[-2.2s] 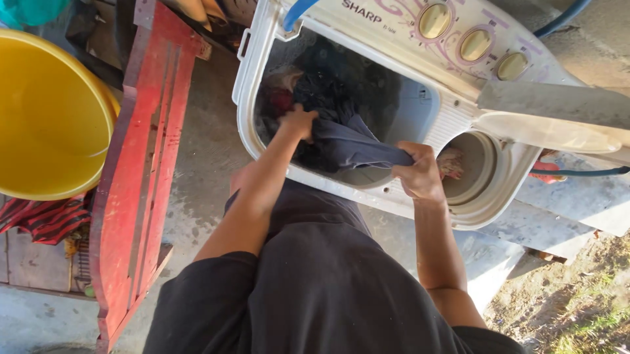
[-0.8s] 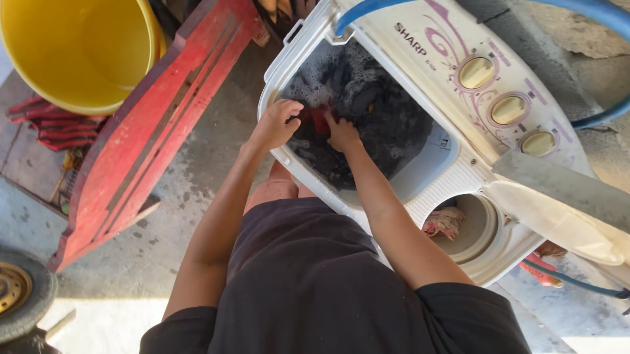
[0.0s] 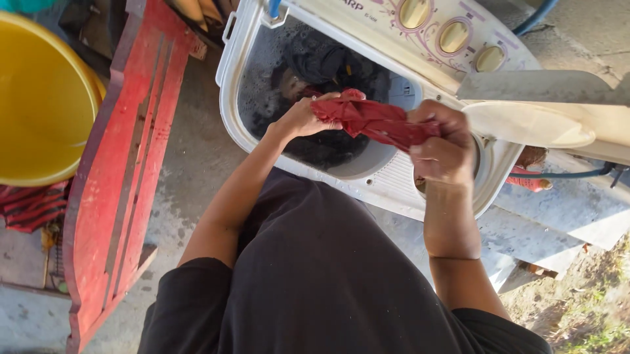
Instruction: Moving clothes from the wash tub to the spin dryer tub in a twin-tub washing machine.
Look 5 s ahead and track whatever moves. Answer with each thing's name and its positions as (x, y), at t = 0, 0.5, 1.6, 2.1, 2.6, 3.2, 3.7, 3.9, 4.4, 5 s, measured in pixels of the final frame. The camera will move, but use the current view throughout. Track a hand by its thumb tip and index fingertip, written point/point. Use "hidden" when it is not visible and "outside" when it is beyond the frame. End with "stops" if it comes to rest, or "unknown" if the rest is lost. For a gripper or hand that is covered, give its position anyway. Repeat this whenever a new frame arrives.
red garment: (374, 120) (310, 69) (337, 95) (303, 113) (334, 102) (392, 77) (319, 121) (326, 116) (425, 156) (324, 108)
left hand: (337, 128)/(336, 100) (330, 87)/(307, 99) (264, 104)/(270, 84) (294, 135)/(283, 124) (329, 103)/(332, 97) (303, 133)/(302, 61) (292, 141)/(291, 125) (313, 136)/(310, 120) (398, 160)/(400, 134) (315, 119)/(316, 99)
right hand: (418, 147)/(412, 123) (313, 119)/(337, 69) (394, 132)/(410, 122) (323, 140)/(331, 126) (340, 124)/(346, 106) (485, 81)/(457, 47) (361, 128)/(364, 111) (327, 142)/(332, 101) (370, 140)/(406, 103) (315, 119)/(324, 95)

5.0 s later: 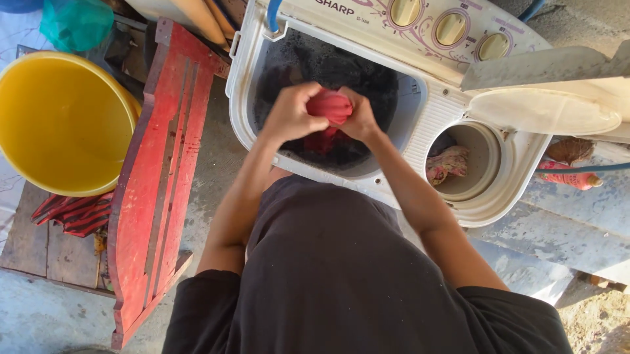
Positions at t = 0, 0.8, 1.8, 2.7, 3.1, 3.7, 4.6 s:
red garment: (330, 110) (440, 108) (330, 110) (325, 97) (354, 129) (347, 97) (327, 90)
left hand: (323, 121)/(323, 103) (334, 127)/(329, 68) (305, 87)/(316, 85) (295, 65)/(300, 49) (369, 149)/(379, 113) (275, 48)/(308, 48) (284, 46)/(313, 39)
right hand: (326, 123)/(332, 99) (514, 121)/(580, 45) (365, 97)/(342, 87) (380, 122)/(364, 121) (361, 100)/(339, 90) (427, 99)/(391, 75) (319, 158)/(315, 145)

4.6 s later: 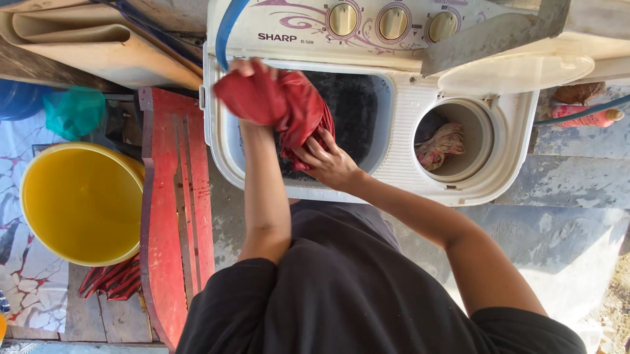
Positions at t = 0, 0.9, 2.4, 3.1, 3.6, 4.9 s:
red garment: (287, 108) (315, 174) (378, 135) (558, 175) outside (436, 141)
left hand: (226, 86)/(252, 70) (226, 137)/(269, 183) (297, 118)/(310, 114) (512, 162)/(508, 144) (617, 166)/(595, 156) (311, 155)/(308, 129)
right hand: (307, 171)/(299, 161) (336, 136)/(325, 125) (420, 124)/(439, 121) outside unknown

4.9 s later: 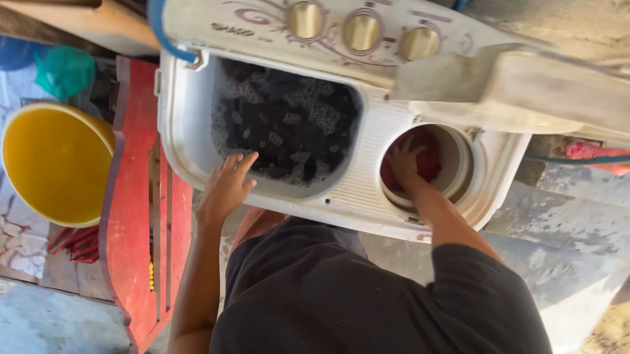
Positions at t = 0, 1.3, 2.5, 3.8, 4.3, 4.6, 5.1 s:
red garment: (417, 162) (402, 147) stops
red, white and black patterned shorts: hidden (267, 129) (268, 136) (260, 106) (304, 129) (316, 139) (289, 118)
left hand: (255, 180)/(255, 151) (182, 119)/(181, 115) (267, 130)/(261, 128) (213, 97)/(216, 83) (280, 127)/(279, 113) (293, 142)/(290, 128) (259, 123)/(260, 116)
right hand: (392, 164)/(388, 147) (271, 132)/(269, 130) (283, 114)/(300, 124) (329, 114)/(308, 110) (325, 129)/(328, 108) (332, 136)/(338, 123) (322, 122)/(322, 114)

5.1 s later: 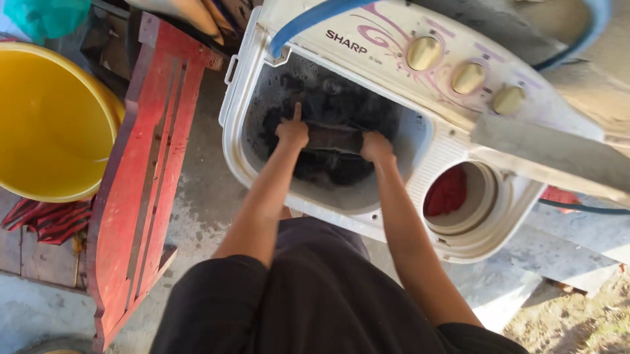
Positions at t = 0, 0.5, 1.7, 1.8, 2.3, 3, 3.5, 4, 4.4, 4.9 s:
red, white and black patterned shorts: (333, 140) (378, 224) (378, 187) (390, 209) (420, 210) (372, 140) (429, 280) outside (518, 274) (386, 234)
left hand: (300, 139)/(299, 130) (331, 237)/(386, 207) (402, 283)/(446, 241) (400, 293)/(450, 258) (364, 135)/(396, 134) (423, 144)/(412, 138) outside outside (478, 243)/(492, 213) (398, 204)/(408, 197)
right hand: (368, 152)/(366, 142) (435, 285)/(459, 223) (429, 166)/(388, 153) (414, 150)/(366, 142) (480, 273)/(480, 252) (333, 190)/(327, 175) (516, 263)/(475, 226) (531, 239)/(513, 205) outside (346, 315)/(367, 320)

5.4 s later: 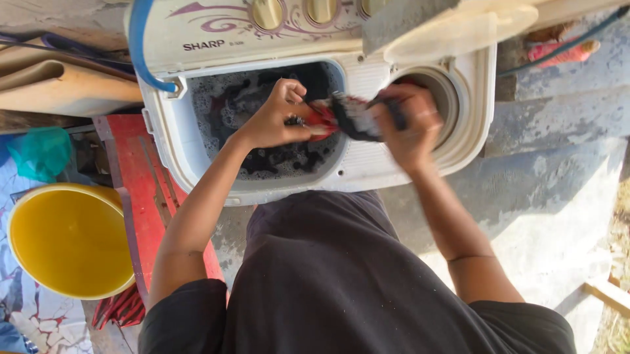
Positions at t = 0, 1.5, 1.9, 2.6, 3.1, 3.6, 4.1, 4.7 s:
red, white and black patterned shorts: (346, 116) (447, 120) (473, 119) (420, 108) (411, 103) (385, 88) (346, 104) (293, 128)
left hand: (305, 125)/(312, 115) (491, 111)/(509, 102) (430, 42)/(434, 45) (339, 123)/(333, 94) (263, 156)/(251, 147) (209, 149)/(211, 137) (206, 154)/(207, 154) (203, 153)/(204, 154)
right hand: (370, 111)/(381, 104) (481, 129)/(507, 104) (551, 150)/(586, 145) (462, 128)/(459, 110) (392, 134)/(369, 114) (393, 126)/(383, 110) (232, 137)/(229, 136) (305, 130)/(303, 125)

